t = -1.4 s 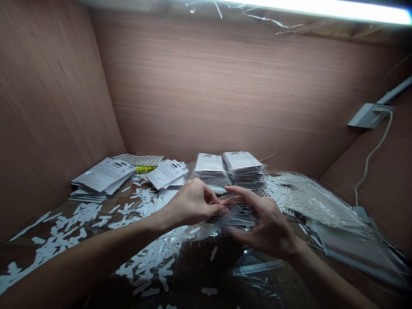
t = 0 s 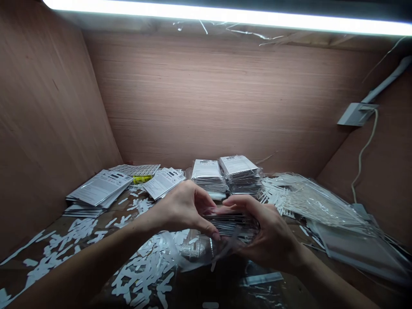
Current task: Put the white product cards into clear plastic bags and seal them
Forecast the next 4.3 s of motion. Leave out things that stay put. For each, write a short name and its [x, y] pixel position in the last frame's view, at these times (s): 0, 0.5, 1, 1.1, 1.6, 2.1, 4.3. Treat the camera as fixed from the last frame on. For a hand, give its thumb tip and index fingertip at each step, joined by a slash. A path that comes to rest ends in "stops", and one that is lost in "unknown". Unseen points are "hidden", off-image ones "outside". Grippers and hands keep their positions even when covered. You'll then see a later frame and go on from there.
stack of white product cards: [230, 223] [228, 216] [234, 204] [235, 214] [225, 226] [226, 228] [228, 225]
clear plastic bag: [206, 243] [225, 224] [230, 213] [236, 229] [228, 240] [229, 239] [232, 235]
left hand: [220, 240]/[217, 218] [207, 224]/[218, 211] [222, 211]/[223, 206] [220, 222]/[228, 220] [230, 296]/[231, 304] [231, 290]/[233, 289] [226, 268]/[229, 271]
right hand: [224, 237]/[225, 206] [229, 232]/[235, 195] [251, 222]/[240, 204] [265, 222]/[243, 214] [254, 261]/[250, 263] [241, 292]/[240, 298] unknown

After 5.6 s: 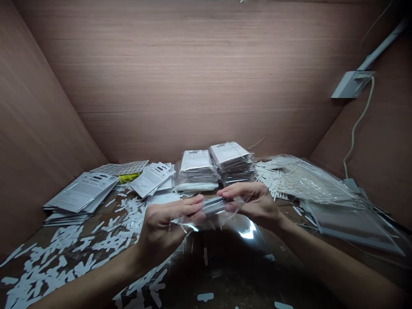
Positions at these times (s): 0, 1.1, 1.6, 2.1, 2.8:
stack of white product cards: [212, 209] [215, 241] [214, 243] [209, 239] [208, 233]
clear plastic bag: [212, 215] [218, 244] [216, 244] [212, 240] [207, 235]
left hand: [201, 220]/[206, 212] [201, 245]/[209, 261] [206, 264]/[189, 289] [198, 248]/[186, 273] [203, 267]/[187, 248]
right hand: [226, 211]/[224, 199] [247, 232]/[244, 235] [246, 245]/[251, 260] [239, 242]/[245, 249] [226, 239]/[226, 222]

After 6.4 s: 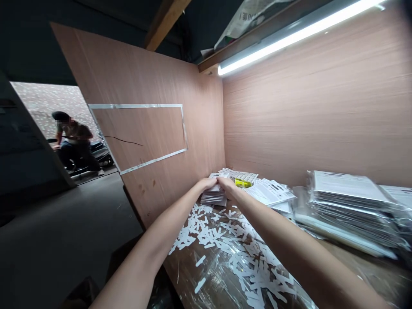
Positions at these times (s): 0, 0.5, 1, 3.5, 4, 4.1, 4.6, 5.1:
stack of white product cards: hidden [227, 197] hidden outside outside outside outside outside

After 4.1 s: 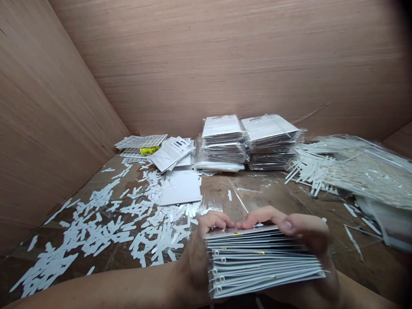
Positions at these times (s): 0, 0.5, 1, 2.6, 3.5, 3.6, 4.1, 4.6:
stack of white product cards: [261, 260] [257, 257] [256, 254] [254, 267] [256, 269] [255, 267] [257, 247] [255, 247]
single white product card: hidden hidden hidden hidden [236, 257] [235, 253] [170, 200] [211, 210]
right hand: [261, 288]/[286, 231] [258, 288]/[276, 225] [254, 276]/[272, 227] outside/[262, 224] outside/[260, 229] [255, 305]/[260, 228] [251, 272]/[261, 232] [251, 270]/[261, 234]

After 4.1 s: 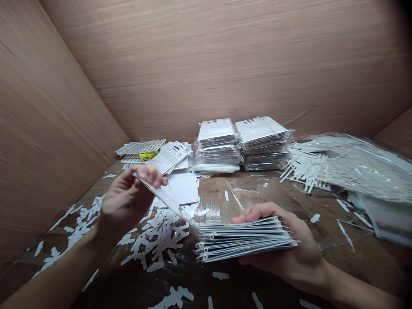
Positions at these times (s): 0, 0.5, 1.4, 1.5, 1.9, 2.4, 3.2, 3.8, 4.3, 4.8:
stack of white product cards: [246, 239] [245, 241] [241, 245] [241, 243] [241, 244] [239, 240] [225, 247] [224, 247] [230, 222] [233, 226]
single white product card: [166, 200] [204, 208] [228, 216] [229, 216] [231, 218] [231, 214] hidden hidden hidden hidden
left hand: [147, 185]/[146, 186] [219, 183]/[228, 182] [239, 192]/[249, 204] [237, 193]/[245, 209] [218, 176]/[218, 203] [228, 291]/[220, 213] [225, 266]/[220, 221] [218, 269]/[215, 223] [230, 252]/[214, 207] [224, 249]/[214, 219]
right hand: [242, 263]/[249, 225] [242, 262]/[250, 228] [231, 261]/[249, 220] [232, 261]/[251, 220] [235, 258]/[252, 227] [234, 260]/[253, 220] [233, 269]/[246, 215] [238, 275]/[247, 217] [237, 246]/[241, 207] [234, 244]/[238, 208]

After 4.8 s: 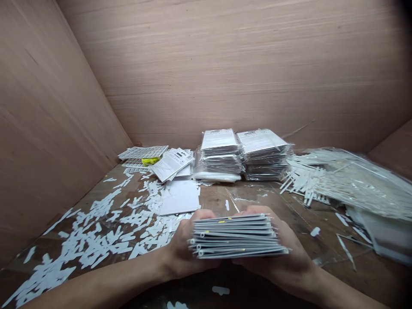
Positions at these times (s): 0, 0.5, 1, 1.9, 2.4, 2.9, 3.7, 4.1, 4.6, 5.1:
stack of white product cards: [237, 237] [232, 235] [233, 257] [240, 274] [238, 262] [297, 242] [322, 215] [333, 273] [325, 267] [309, 256]
left hand: [227, 261]/[217, 229] [229, 270]/[222, 225] [222, 250]/[230, 236] [231, 266]/[236, 246] [221, 238]/[229, 224] [269, 211]/[300, 210] [293, 182]/[335, 183] [298, 232]/[335, 232] [286, 241]/[330, 244] [261, 225]/[312, 234]
right hand: [238, 256]/[243, 219] [238, 257]/[242, 225] [240, 260]/[243, 237] [245, 275]/[251, 253] [267, 223]/[248, 203] unknown

